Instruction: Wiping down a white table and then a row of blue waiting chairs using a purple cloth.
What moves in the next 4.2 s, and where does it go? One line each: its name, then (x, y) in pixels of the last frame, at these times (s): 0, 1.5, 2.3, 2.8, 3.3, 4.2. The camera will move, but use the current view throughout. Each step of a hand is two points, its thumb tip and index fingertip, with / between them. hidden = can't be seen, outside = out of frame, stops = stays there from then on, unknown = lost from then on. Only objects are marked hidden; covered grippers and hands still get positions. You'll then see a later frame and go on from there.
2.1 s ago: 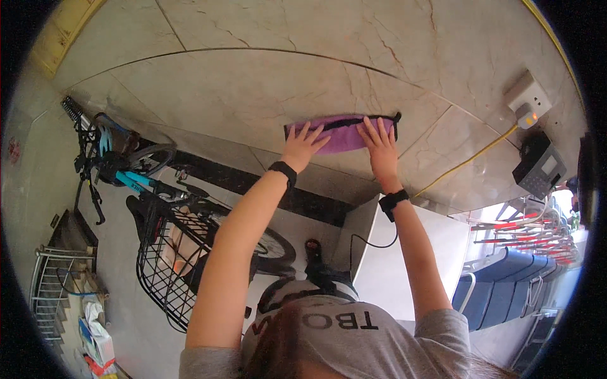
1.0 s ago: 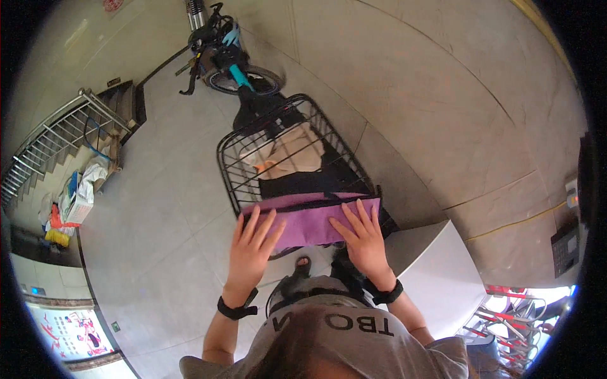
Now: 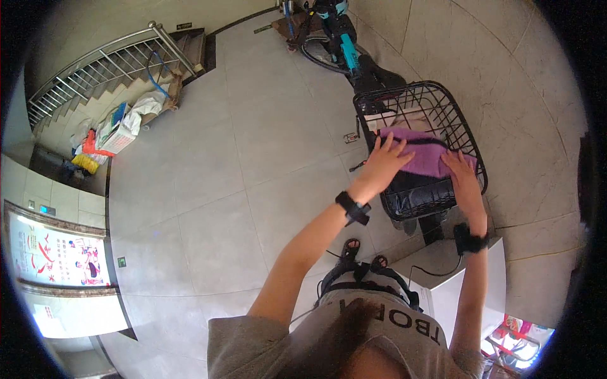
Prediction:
purple cloth with black trim: (425, 153) (416, 204) (424, 176) (430, 245) (444, 305) (455, 289)
left hand: (390, 165)/(412, 151) (374, 228)/(402, 206) (388, 188)/(408, 173) (410, 255)/(428, 252) (426, 293)/(442, 294) (440, 296)/(455, 286)
right hand: (453, 173)/(444, 156) (441, 234)/(435, 215) (443, 204)/(438, 185) (448, 276)/(452, 261) (433, 325)/(441, 315) (435, 309)/(451, 298)

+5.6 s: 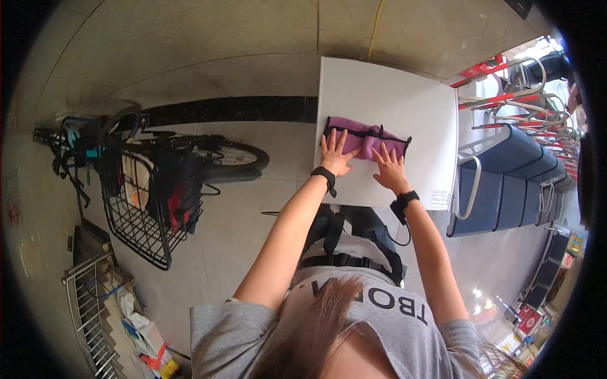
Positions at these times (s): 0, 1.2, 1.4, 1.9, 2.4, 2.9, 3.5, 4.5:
purple cloth with black trim: (367, 139) (373, 180) (366, 139) (357, 96) (364, 172) (367, 191) (375, 160) (410, 189)
left hand: (348, 171)/(357, 149) (369, 206)/(368, 181) (360, 162)/(358, 140) (354, 112)/(343, 88) (356, 198)/(360, 167) (358, 220)/(363, 192) (377, 186)/(371, 153) (404, 214)/(411, 190)
right hand: (372, 178)/(370, 148) (384, 197)/(381, 182) (379, 163)/(376, 144) (373, 114)/(369, 97) (377, 197)/(371, 181) (381, 213)/(374, 198) (392, 175)/(386, 159) (428, 204)/(422, 192)

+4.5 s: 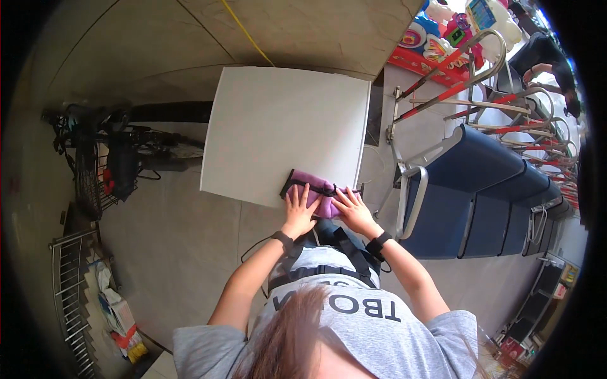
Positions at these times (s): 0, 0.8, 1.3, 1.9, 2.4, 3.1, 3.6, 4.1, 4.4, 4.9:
purple cloth with black trim: (321, 194) (318, 182) (274, 174) (285, 173) (266, 160) (287, 157) (252, 179) (255, 163) (280, 161) (280, 188)
left hand: (315, 221)/(322, 195) (310, 202)/(310, 182) (263, 192)/(260, 173) (274, 198)/(278, 173) (256, 183)/(255, 160) (281, 182)/(275, 155) (254, 204)/(246, 180) (261, 190)/(251, 161) (275, 188)/(273, 160) (260, 195)/(262, 179)
right hand: (341, 213)/(333, 198) (339, 204)/(336, 184) (295, 190)/(294, 171) (314, 192)/(308, 175) (288, 177)/(290, 158) (309, 181)/(304, 163) (270, 199)/(265, 182) (275, 177)/(272, 160) (304, 185)/(300, 165) (310, 205)/(304, 185)

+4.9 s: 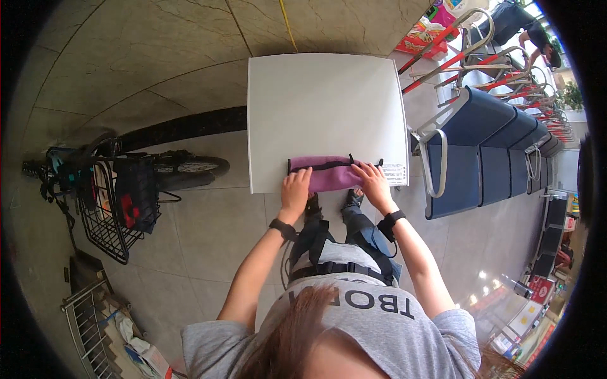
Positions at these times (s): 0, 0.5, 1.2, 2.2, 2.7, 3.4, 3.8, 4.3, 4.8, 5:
purple cloth with black trim: (331, 173) (339, 179) (366, 172) (353, 129) (327, 94) (292, 69) (350, 79) (367, 145) (329, 124) (322, 121)
left hand: (311, 187)/(310, 169) (304, 178)/(301, 173) (333, 207)/(332, 201) (341, 161)/(347, 139) (310, 119)/(311, 99) (286, 90)/(274, 69) (339, 97)/(340, 75) (356, 164)/(361, 141) (315, 150)/(315, 124) (317, 140)/(310, 118)
right hand: (363, 183)/(354, 165) (375, 185)/(372, 175) (407, 176)/(406, 169) (375, 144)/(361, 128) (343, 107)/(332, 93) (308, 81)/(299, 68) (363, 98)/(359, 79) (372, 166)/(370, 148) (343, 141)/(336, 124) (334, 141)/(329, 122)

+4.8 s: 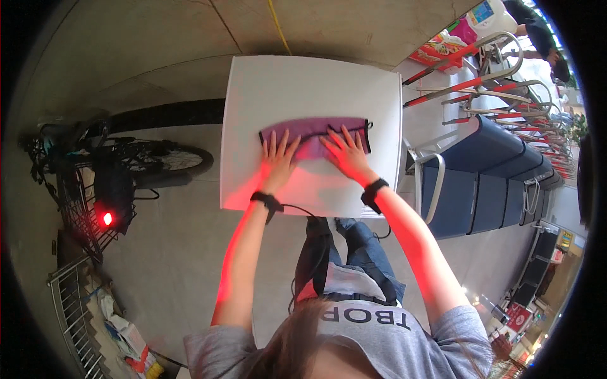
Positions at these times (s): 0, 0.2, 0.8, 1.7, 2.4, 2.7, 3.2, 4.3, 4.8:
purple cloth with black trim: (314, 137) (307, 133) (327, 195) (337, 193) (329, 181) (329, 182) (316, 188) (287, 179) (137, 175)
left hand: (296, 164)/(298, 137) (299, 153)/(294, 128) (314, 215)/(317, 194) (325, 215)/(328, 194) (313, 204)/(319, 185) (314, 205)/(319, 189) (298, 203)/(304, 193) (260, 194)/(272, 187) (133, 223)/(125, 201)
right hand: (328, 159)/(322, 139) (317, 156)/(314, 135) (342, 217)/(332, 200) (355, 211)/(345, 199) (342, 196)/(333, 182) (339, 199)/(330, 184) (328, 202)/(321, 186) (300, 192)/(297, 180) (165, 154)/(155, 143)

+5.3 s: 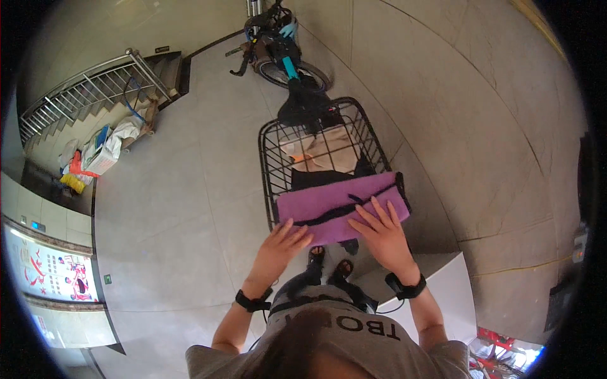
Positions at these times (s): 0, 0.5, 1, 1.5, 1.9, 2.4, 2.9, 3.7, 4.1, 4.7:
purple cloth with black trim: (341, 208) (326, 176) (323, 152) (319, 148) (319, 196) (326, 137) (327, 193) (357, 199) (490, 166) (514, 164)
left hand: (294, 249)/(309, 234) (275, 193)/(295, 181) (280, 161)/(304, 148) (277, 165)/(301, 153) (289, 215)/(309, 199) (285, 150)/(313, 134) (289, 222)/(315, 209) (312, 211)/(345, 208) (440, 151)/(475, 153) (486, 147)/(506, 156)
right hand: (368, 235)/(355, 220) (374, 197)/(348, 183) (369, 166)/(339, 156) (366, 163)/(342, 152) (365, 219)/(340, 208) (378, 158)/(350, 144) (375, 222)/(353, 203) (406, 237)/(390, 212) (512, 208)/(508, 179) (517, 199)/(520, 176)

